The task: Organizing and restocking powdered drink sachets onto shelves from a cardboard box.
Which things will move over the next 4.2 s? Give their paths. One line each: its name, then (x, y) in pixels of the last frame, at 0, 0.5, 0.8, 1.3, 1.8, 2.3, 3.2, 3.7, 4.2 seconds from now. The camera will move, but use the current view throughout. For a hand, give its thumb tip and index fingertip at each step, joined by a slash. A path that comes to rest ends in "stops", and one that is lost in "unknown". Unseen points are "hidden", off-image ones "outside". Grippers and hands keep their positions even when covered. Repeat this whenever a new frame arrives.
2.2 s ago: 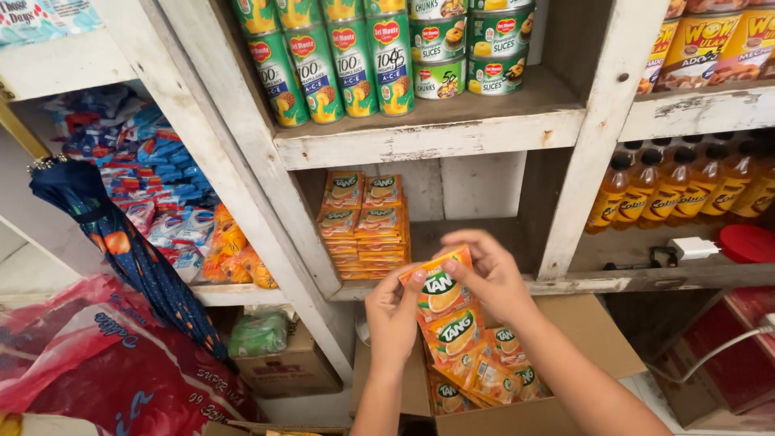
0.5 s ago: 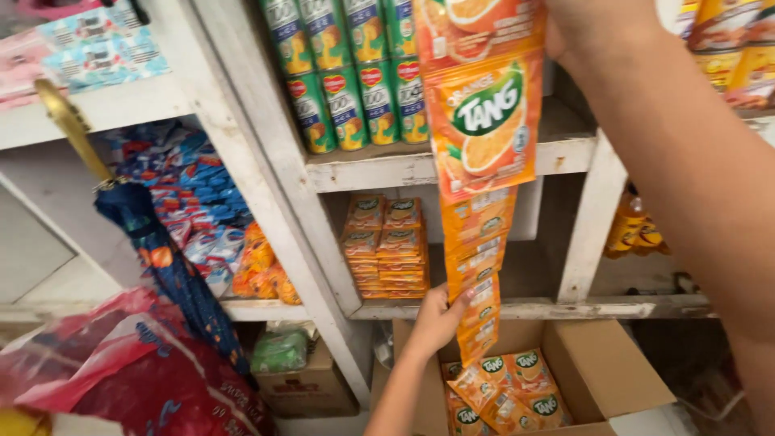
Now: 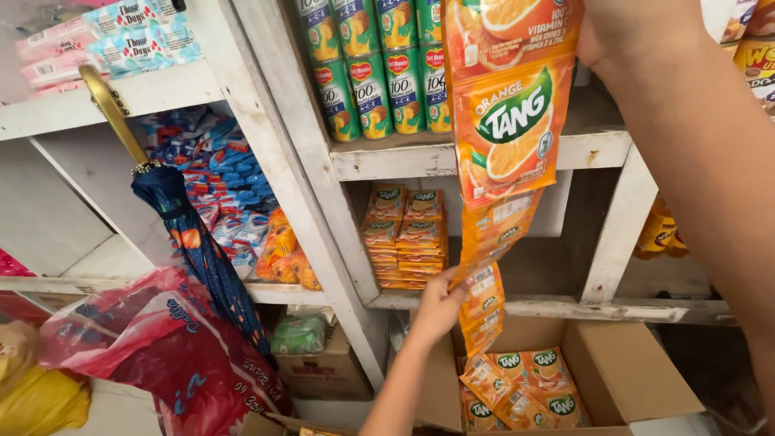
long strip of orange Tang sachets: (504, 176) (497, 206) (494, 209) (453, 217) (469, 228) (466, 225) (490, 225) (488, 278) (471, 271)
left hand: (471, 279)/(476, 270) (439, 230)/(446, 199) (428, 182)/(434, 150) (415, 137)/(413, 118) (408, 189)/(400, 180) (467, 244)/(460, 225) (492, 316)/(490, 295) (463, 240)/(461, 220) (436, 227)/(442, 209)
right hand: outside outside (509, 30)/(515, 27) (474, 110)/(471, 109) (461, 135)/(468, 132) (478, 113)/(490, 111) (496, 120)/(501, 121) (488, 189)/(494, 184) (489, 231)/(491, 217)

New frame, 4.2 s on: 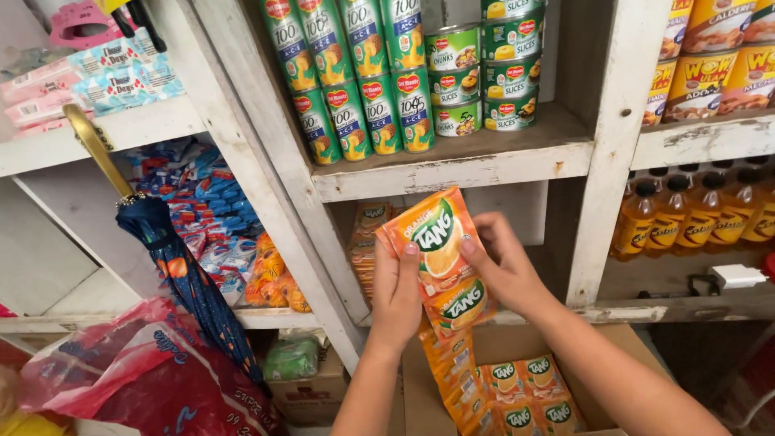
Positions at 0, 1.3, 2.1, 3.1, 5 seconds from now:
long strip of orange Tang sachets: (448, 285) (437, 292) (458, 307) (494, 268) (556, 183)
left hand: (411, 244)/(416, 227) (427, 250)/(406, 228) (445, 265)/(432, 240) (495, 377)/(466, 310) (504, 396)/(513, 343)
right hand: (464, 245)/(465, 231) (455, 332)/(446, 301) (465, 259)/(454, 248) (521, 182)/(504, 173) unknown

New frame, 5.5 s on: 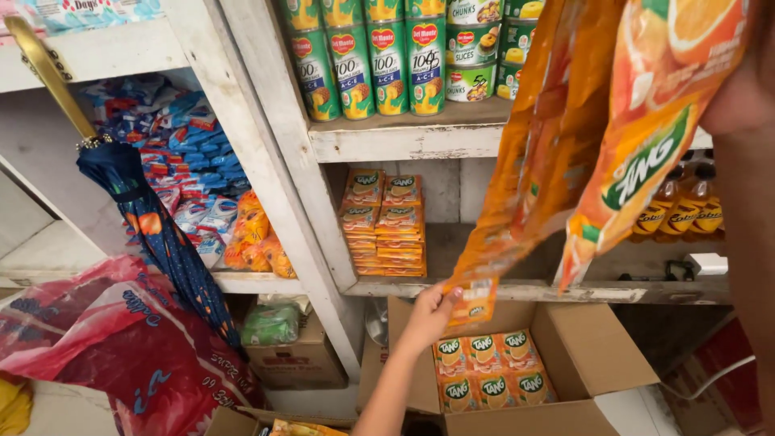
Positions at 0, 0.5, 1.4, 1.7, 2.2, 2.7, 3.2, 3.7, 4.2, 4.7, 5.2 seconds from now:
long strip of orange Tang sachets: (581, 151) (577, 194) (465, 241) (473, 236) (460, 268) (447, 286) (462, 326) (464, 389) (467, 407) (460, 401) (454, 400)
left hand: (460, 293)/(465, 281) (414, 221)/(425, 207) (432, 180)/(437, 168) (469, 263)/(451, 215) (459, 267)/(438, 245) (440, 279)/(444, 264) (422, 310)/(451, 294) (458, 367)/(449, 379) (455, 380)/(456, 384) (434, 380)/(443, 380) (440, 381)/(460, 373)

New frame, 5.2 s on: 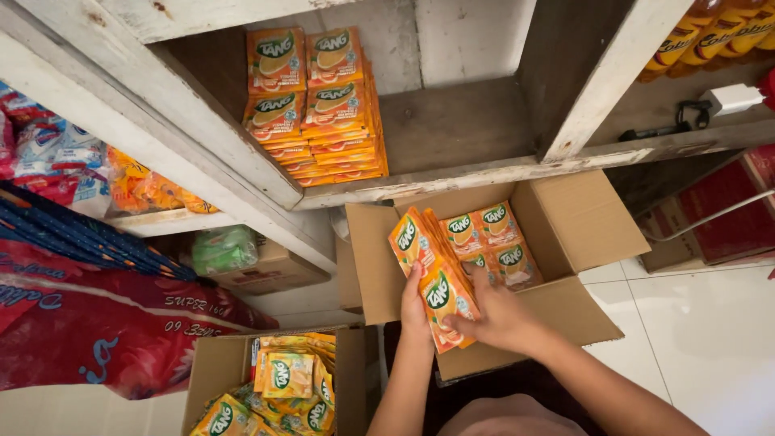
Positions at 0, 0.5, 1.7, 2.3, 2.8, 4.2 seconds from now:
long strip of orange Tang sachets: (432, 279) (435, 276) (346, 108) (309, 104) (311, 96) (342, 116)
left hand: (416, 263)/(437, 250) (429, 259)/(420, 247) (252, 76)/(265, 61) (310, 121)/(285, 74) (319, 106)/(298, 77) (325, 90)/(297, 70)
right hand: (448, 323)/(466, 269) (457, 322)/(454, 278) (334, 33)/(324, 33) (310, 41)/(314, 34) (304, 48)/(305, 51) (294, 55)/(283, 31)

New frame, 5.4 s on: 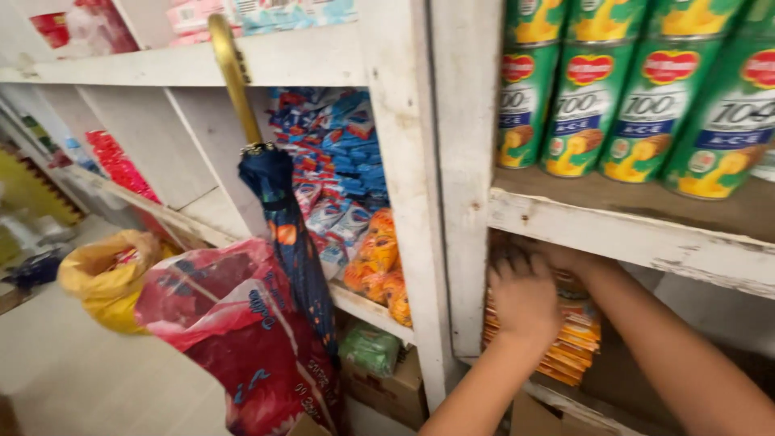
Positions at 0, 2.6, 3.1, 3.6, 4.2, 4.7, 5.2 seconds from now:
long strip of orange Tang sachets: (509, 291) (498, 275) stops
right hand: (520, 237)/(518, 215) outside outside outside outside outside outside

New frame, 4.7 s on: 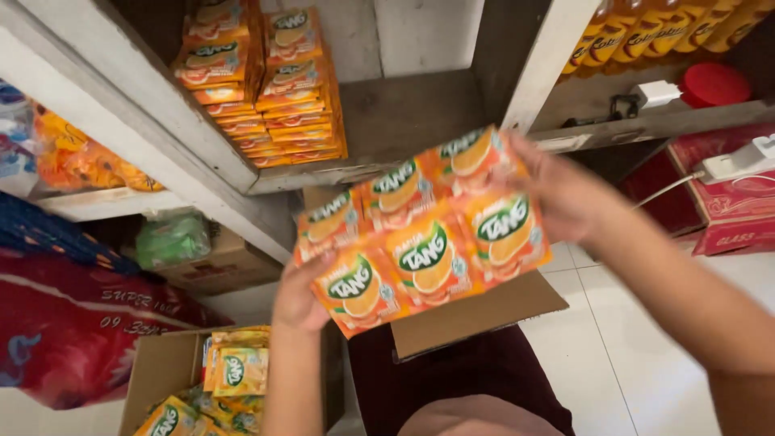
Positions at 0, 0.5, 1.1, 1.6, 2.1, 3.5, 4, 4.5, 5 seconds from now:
three-wide sheet of orange Tang sachets: (418, 236) (453, 301) (457, 305) (459, 307) (452, 308) (446, 322) (455, 316) (454, 321) (451, 323)
left hand: (330, 253)/(336, 216) (390, 305)/(398, 280) (384, 337)/(399, 317) (377, 393)/(436, 334) (352, 399)/(410, 348) (449, 416)/(450, 403) (380, 342)/(388, 337) (406, 324)/(406, 312) (404, 327)/(401, 318)
right hand: (494, 183)/(481, 145) (514, 266)/(503, 238) (521, 309)/(509, 279) (516, 325)/(507, 289) (508, 341)/(502, 317) (526, 330)/(505, 334) (529, 324)/(509, 309) (513, 311)/(496, 312) (508, 308)/(494, 310)

